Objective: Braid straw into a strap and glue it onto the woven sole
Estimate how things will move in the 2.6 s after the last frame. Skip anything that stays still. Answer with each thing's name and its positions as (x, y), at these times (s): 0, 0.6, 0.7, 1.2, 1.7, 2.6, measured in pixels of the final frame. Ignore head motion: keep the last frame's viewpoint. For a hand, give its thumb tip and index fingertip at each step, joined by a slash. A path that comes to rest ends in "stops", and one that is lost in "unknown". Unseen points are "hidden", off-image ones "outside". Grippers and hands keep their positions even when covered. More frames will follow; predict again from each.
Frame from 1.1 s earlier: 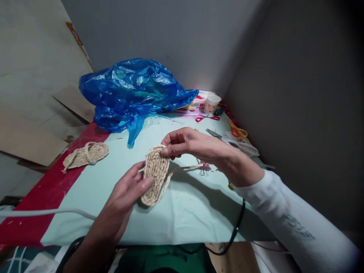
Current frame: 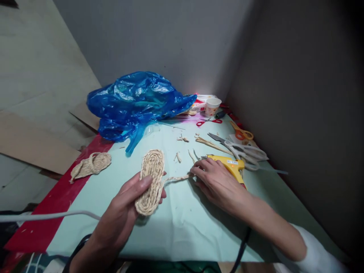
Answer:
woven straw sole with braided tail: (150, 182) (153, 188) (156, 178) (158, 174) (155, 172) (157, 170)
left hand: (153, 174)/(159, 171) (139, 168)/(161, 179) (140, 171)/(151, 173) (142, 177)/(146, 178) (139, 178)/(139, 171) (131, 168)/(140, 164)
right hand: (198, 180)/(194, 179) (160, 159)/(161, 162) (165, 155)/(166, 157) (171, 156)/(174, 160) (167, 159)/(168, 153) (170, 164)/(174, 160)

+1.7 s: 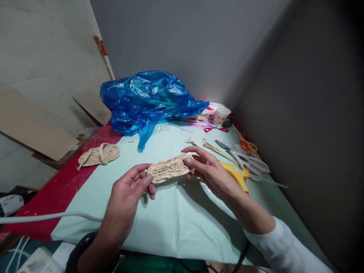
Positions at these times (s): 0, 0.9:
left hand: (155, 173)/(152, 166) (149, 162)/(156, 160)
right hand: (184, 159)/(183, 154) (188, 163)/(189, 161)

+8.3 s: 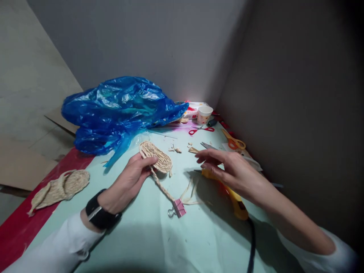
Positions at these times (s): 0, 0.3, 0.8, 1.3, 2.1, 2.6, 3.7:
woven straw sole with braided tail: (156, 157) (166, 156) (174, 164) (172, 165) (178, 167) (173, 165) (141, 152)
pink binder clip: (179, 208) (176, 210) (165, 217) (160, 223) (156, 225) (153, 227) (130, 209)
left hand: (161, 159)/(160, 153) (173, 158)/(173, 152) (180, 167)/(184, 153) (176, 168)/(181, 152) (174, 173)/(179, 155) (175, 167)/(176, 152) (136, 154)/(139, 137)
right hand: (203, 164)/(195, 161) (183, 222)/(183, 212) (173, 225)/(173, 223) (168, 226)/(168, 228) unknown

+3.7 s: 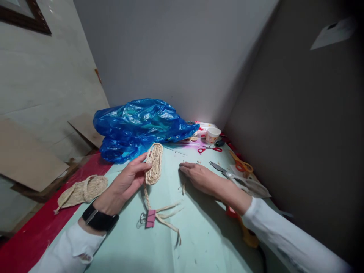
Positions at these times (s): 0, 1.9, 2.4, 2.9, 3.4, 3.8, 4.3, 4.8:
woven straw sole with braided tail: (154, 164) (152, 162) (158, 167) (150, 163) (154, 165) (157, 167) (162, 173) (163, 174)
pink binder clip: (150, 219) (150, 219) (150, 219) (139, 219) hidden hidden hidden (121, 237)
left hand: (155, 166)/(157, 151) (156, 164)/(156, 148) (161, 167)/(163, 150) (154, 167)/(156, 151) (157, 166)/(158, 152) (160, 169)/(160, 154) (165, 175)/(166, 159) (167, 175)/(168, 161)

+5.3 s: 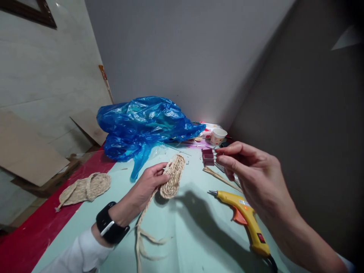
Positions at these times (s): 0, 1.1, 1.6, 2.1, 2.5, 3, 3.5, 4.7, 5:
woven straw sole with braided tail: (172, 177) (178, 183) (181, 190) (186, 187) (185, 191) (185, 191) (187, 192) (186, 197) (187, 198)
pink binder clip: (208, 157) (199, 165) (189, 171) (186, 166) (185, 169) (180, 173) stops
left hand: (176, 176)/(178, 163) (180, 183)/(183, 169) (185, 190)/(189, 176) (180, 187)/(180, 185) (170, 199)/(166, 205) (173, 220)/(169, 225) (184, 227)/(184, 215) (184, 227)/(187, 197) (187, 230)/(188, 199)
right hand: (214, 155)/(216, 157) (201, 161)/(207, 165) (191, 165)/(192, 168) (184, 163)/(184, 156) (189, 169)/(189, 158) (173, 244)/(173, 256) (191, 237)/(189, 253) (183, 228)/(185, 238) (180, 233)/(185, 238)

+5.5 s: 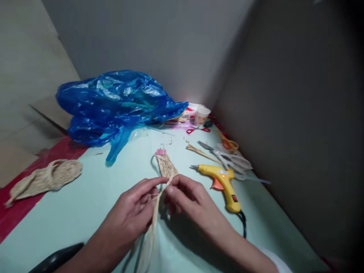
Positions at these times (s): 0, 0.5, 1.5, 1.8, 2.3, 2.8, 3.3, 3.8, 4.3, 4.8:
woven straw sole with braided tail: (167, 167) (169, 163) (154, 146) (152, 139) stops
loose straw strip: (200, 153) (200, 153) (189, 131) (178, 159) (175, 179) (170, 180) (165, 187) (163, 187) (163, 192) (169, 187)
left hand: (166, 192)/(168, 181) (160, 191)/(158, 196) (149, 142)/(146, 145) (150, 130)/(150, 136) (173, 155)/(169, 160) (164, 147)/(163, 157) (169, 150)/(165, 155) (169, 155)/(166, 163) (165, 157)/(164, 164) (165, 153)/(164, 162)
right hand: (166, 187)/(166, 199) (180, 182)/(173, 178) (190, 135)/(191, 138) (169, 150)/(176, 153) (169, 147)/(174, 153) (171, 145)/(174, 152) (164, 156)/(170, 162) (167, 151)/(169, 155) (163, 155)/(167, 161) (165, 154)/(167, 155)

